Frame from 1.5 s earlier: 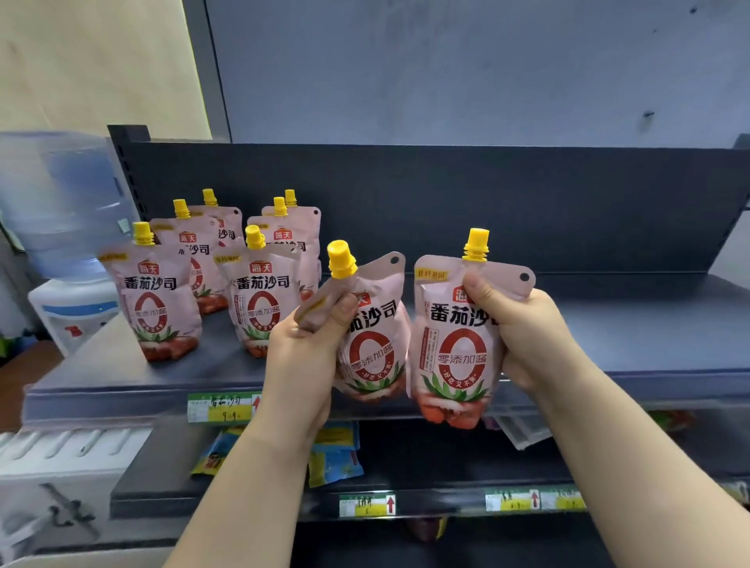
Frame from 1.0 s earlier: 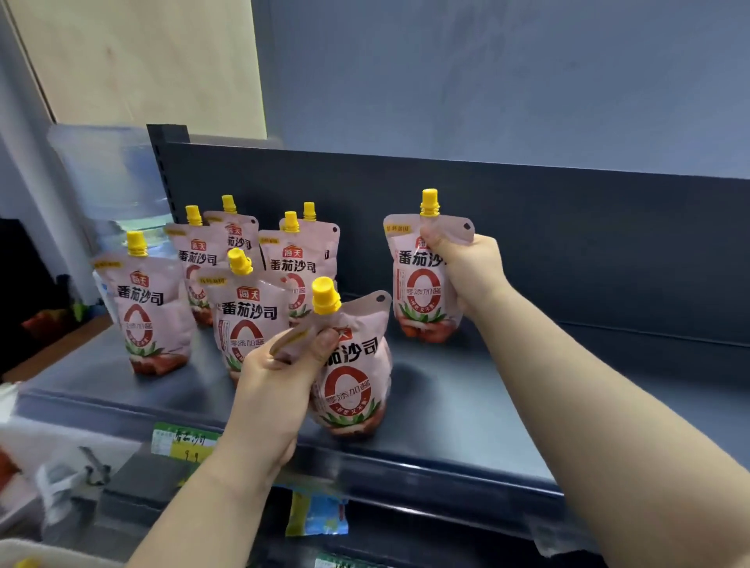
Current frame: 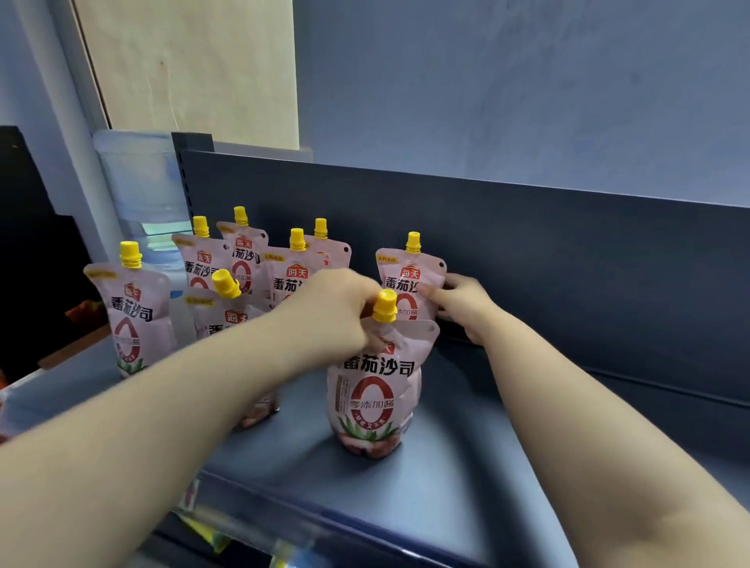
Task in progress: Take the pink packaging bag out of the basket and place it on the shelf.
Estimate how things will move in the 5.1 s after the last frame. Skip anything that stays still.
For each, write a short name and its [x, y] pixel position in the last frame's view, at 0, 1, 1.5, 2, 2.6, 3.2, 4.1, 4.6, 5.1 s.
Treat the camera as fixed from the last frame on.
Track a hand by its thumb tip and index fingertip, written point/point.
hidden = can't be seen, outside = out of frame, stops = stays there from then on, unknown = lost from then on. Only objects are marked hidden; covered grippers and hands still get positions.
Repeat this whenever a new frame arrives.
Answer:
pink ketchup pouch with yellow cap: [407, 287] [423, 277] [423, 277] [423, 277] [423, 277] [423, 277] hidden hidden hidden
pink ketchup pouch with yellow cap: [377, 382] [387, 324] [392, 323] [400, 314] [400, 314] [400, 314] [400, 314] hidden hidden
left hand: [388, 343]/[379, 334] [384, 289]/[389, 281] [389, 282]/[389, 269] [375, 262]/[382, 235] [296, 428]/[320, 342] outside outside outside outside
right hand: [417, 285]/[418, 281] [410, 339]/[426, 357] [410, 343]/[424, 345] [423, 340]/[443, 335] [332, 431]/[362, 364] outside outside outside outside

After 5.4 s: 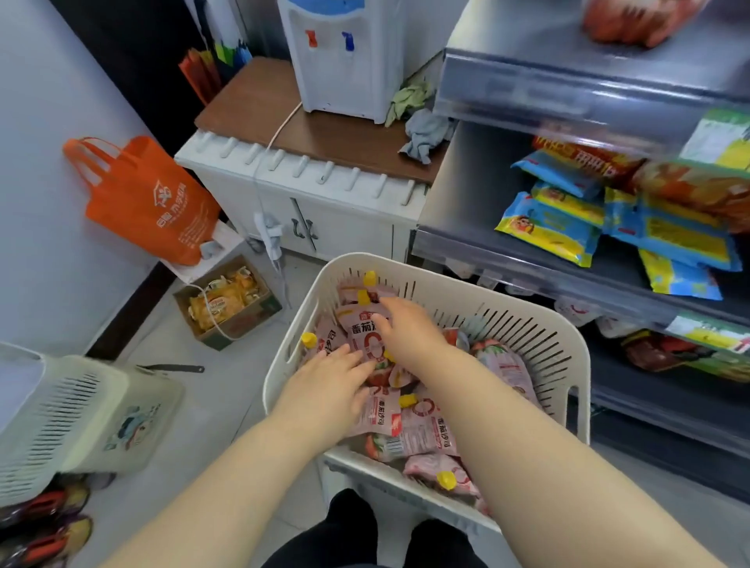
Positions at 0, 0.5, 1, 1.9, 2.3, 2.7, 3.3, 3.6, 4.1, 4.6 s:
pink ketchup pouch with yellow cap: [367, 334] [367, 334] [365, 344] [437, 358] [479, 348] [487, 357] [461, 394] [450, 399] stops
pink ketchup pouch with yellow cap: [328, 343] [328, 343] [328, 343] [328, 343] [328, 343] [343, 352] [352, 351] [389, 371] [390, 367] [405, 353]
left hand: [372, 380]/[379, 345] [345, 398]/[368, 370] [352, 399]/[371, 379] [429, 315]/[432, 315] [422, 371]/[426, 375] [343, 369]/[341, 357] [338, 336]/[349, 325] [382, 334]/[379, 331] [385, 336]/[388, 345] [403, 332]/[404, 335]
right hand: [373, 313]/[378, 297] [380, 310]/[376, 297] [378, 330]/[374, 305] [447, 313]/[442, 322] [518, 324]/[507, 331] [521, 332]/[515, 331] [486, 365]/[486, 353] [476, 362]/[481, 360] [469, 373]/[472, 380] [472, 365]/[471, 378]

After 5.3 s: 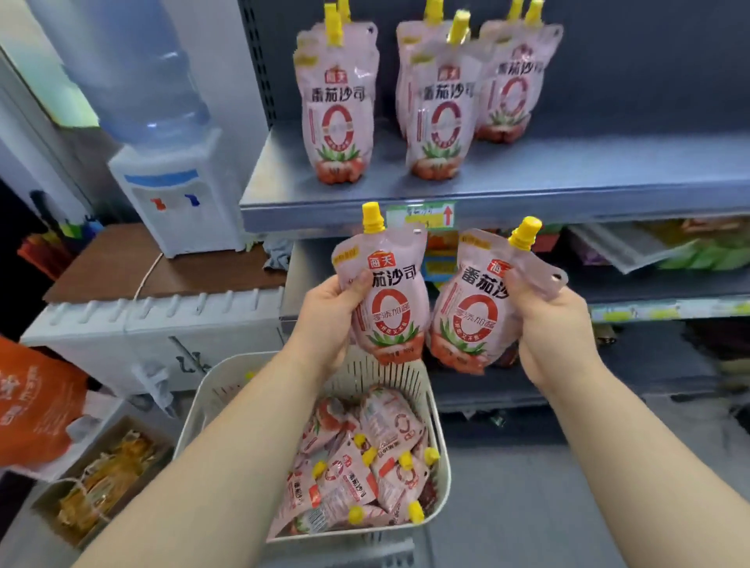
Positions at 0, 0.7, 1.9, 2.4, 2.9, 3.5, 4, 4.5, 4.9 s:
pink ketchup pouch with yellow cap: [483, 305] outside [677, 107] [654, 92] [639, 79] [597, 63] [555, 83] stops
pink ketchup pouch with yellow cap: [386, 295] [629, 216] [520, 121] [535, 113] [528, 122] stops
left hand: [368, 273]/[382, 271] [653, 178]/[670, 175] [536, 77]/[537, 72] [560, 46]/[551, 28] [599, 2]/outside outside outside outside outside
right hand: [507, 271]/[498, 264] outside [740, 39]/[733, 31] [723, 21]/[711, 19] [700, 9]/[684, 9] [632, 6]/[631, 5] [583, 38]/[580, 35] [593, 33]/[587, 29] [622, 10]/[606, 8]

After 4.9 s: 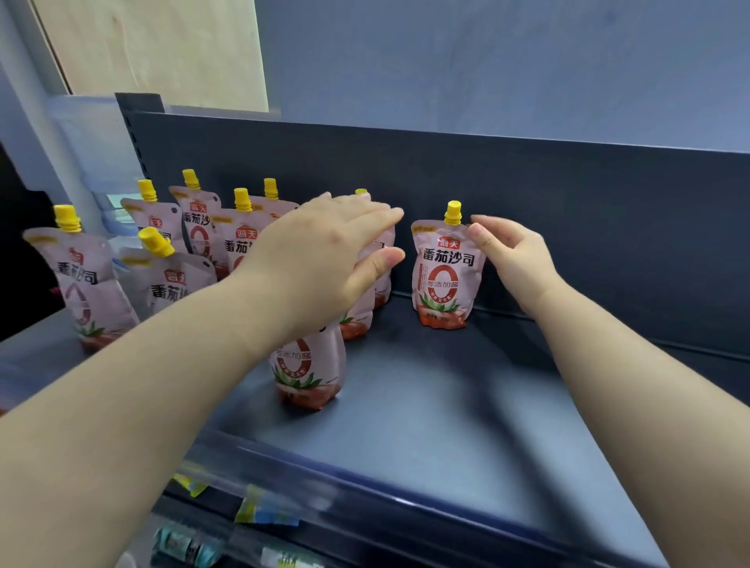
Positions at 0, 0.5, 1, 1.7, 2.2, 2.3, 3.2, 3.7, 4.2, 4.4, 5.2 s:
left hand: [398, 250]/[398, 203] [228, 339]/[259, 253] outside outside outside outside outside outside outside outside outside
right hand: [471, 226]/[470, 215] [342, 273]/[362, 197] outside outside outside outside outside outside outside outside outside

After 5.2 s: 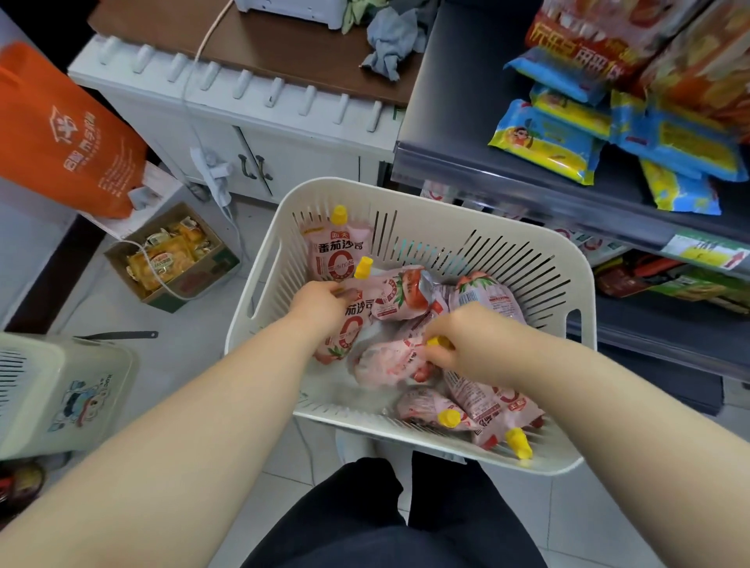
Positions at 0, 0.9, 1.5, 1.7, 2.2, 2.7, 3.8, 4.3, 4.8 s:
pink ketchup pouch with yellow cap: [396, 358] [399, 318] [380, 328] [390, 310] [601, 192] hidden hidden hidden hidden
pink ketchup pouch with yellow cap: [348, 316] [352, 309] [347, 298] [346, 288] [436, 158] hidden hidden outside outside
left hand: [355, 288]/[348, 283] [355, 281]/[353, 282] [350, 269]/[349, 271] [345, 253]/[351, 265] [452, 73]/[450, 102] unknown
right hand: [420, 344]/[439, 355] [414, 294]/[413, 298] [384, 294]/[387, 303] [403, 274]/[400, 297] [631, 122]/[593, 140] unknown

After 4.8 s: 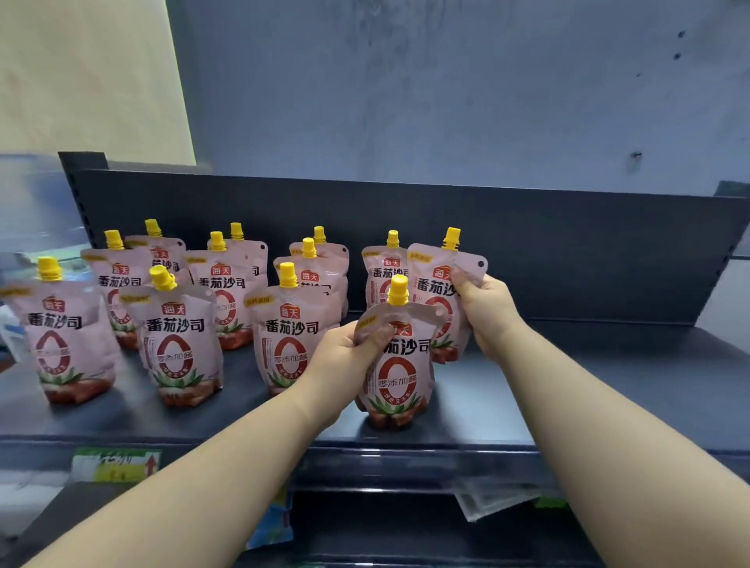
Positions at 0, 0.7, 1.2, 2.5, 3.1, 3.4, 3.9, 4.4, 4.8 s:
pink ketchup pouch with yellow cap: [443, 301] [395, 282] stops
pink ketchup pouch with yellow cap: [396, 365] [406, 352] [404, 353] [404, 350] [420, 340] [422, 353] [408, 349] [406, 353] [400, 353]
left hand: [391, 323]/[405, 329] [402, 321]/[408, 318] [408, 346]/[404, 328] [398, 408]/[393, 354] [426, 395]/[415, 342] [423, 386]/[421, 344] [413, 389]/[409, 345] [382, 334]/[401, 336] [376, 330]/[393, 330]
right hand: [451, 268]/[440, 277] [401, 274]/[395, 274] [411, 281]/[405, 274] [422, 338]/[414, 329] [425, 377]/[414, 355] [428, 340]/[414, 340] [428, 306]/[414, 317] [425, 326]/[412, 332] [416, 356]/[405, 349]

